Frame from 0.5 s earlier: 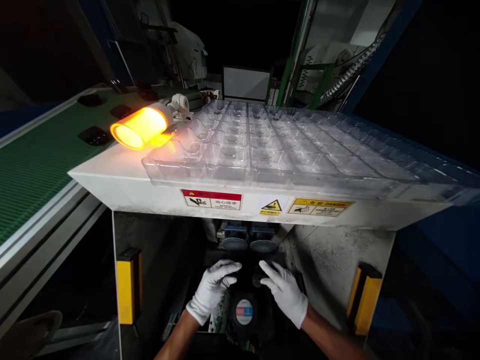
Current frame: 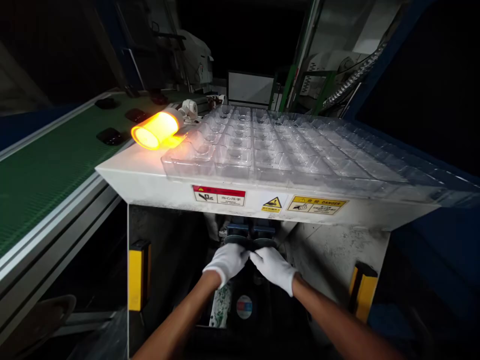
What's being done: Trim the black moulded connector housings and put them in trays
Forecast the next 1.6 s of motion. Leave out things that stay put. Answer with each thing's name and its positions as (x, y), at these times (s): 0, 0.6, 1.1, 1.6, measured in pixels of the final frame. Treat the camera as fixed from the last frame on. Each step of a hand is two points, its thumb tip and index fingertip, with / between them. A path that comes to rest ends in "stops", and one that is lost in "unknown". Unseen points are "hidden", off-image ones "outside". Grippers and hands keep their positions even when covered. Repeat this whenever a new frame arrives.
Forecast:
left hand: (251, 254)/(246, 261) (235, 275)/(233, 281) unknown
right hand: (253, 257)/(253, 261) (236, 321)/(237, 318) unknown

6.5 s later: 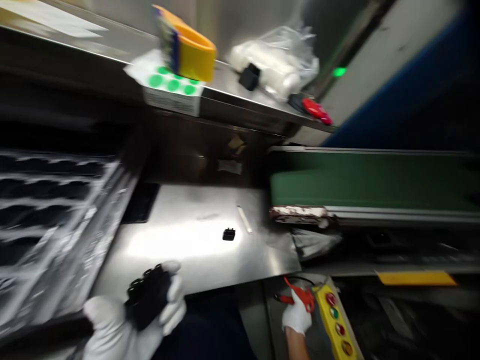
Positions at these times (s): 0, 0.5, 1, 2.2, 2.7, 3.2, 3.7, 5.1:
black connector housing: (149, 297) (221, 280) (199, 296) (195, 345) (198, 346) (204, 341) (190, 357) (188, 353)
left hand: (108, 290)/(181, 268) (219, 282)/(230, 279) (197, 306)/(207, 294) outside outside outside/(208, 294) outside/(197, 331) outside/(196, 337)

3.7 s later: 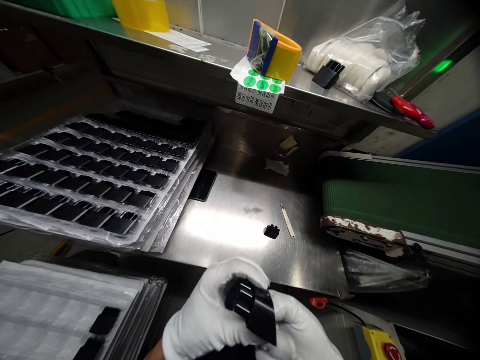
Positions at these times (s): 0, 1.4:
left hand: (274, 356)/(264, 289) (274, 340)/(271, 291)
right hand: (256, 305)/(266, 341) (272, 312)/(281, 327)

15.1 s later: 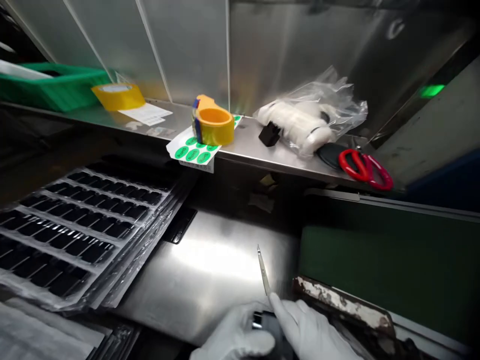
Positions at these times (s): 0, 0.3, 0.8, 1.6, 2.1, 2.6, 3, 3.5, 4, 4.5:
black connector housing: (269, 328) (165, 312) (133, 318) (190, 299) (183, 300) (181, 314) (187, 308) (177, 330) (171, 315) (165, 350)
left hand: (280, 349)/(280, 332) (166, 329)/(167, 322) (131, 325)/(141, 326) (193, 351)/(206, 267) (183, 331)/(193, 294) (188, 339)/(194, 310) (191, 330)/(202, 274) outside/(184, 326) outside/(185, 312) (135, 353)/outside
right hand: (278, 347)/(265, 292) (234, 303)/(225, 273) (183, 307)/(193, 279) unknown

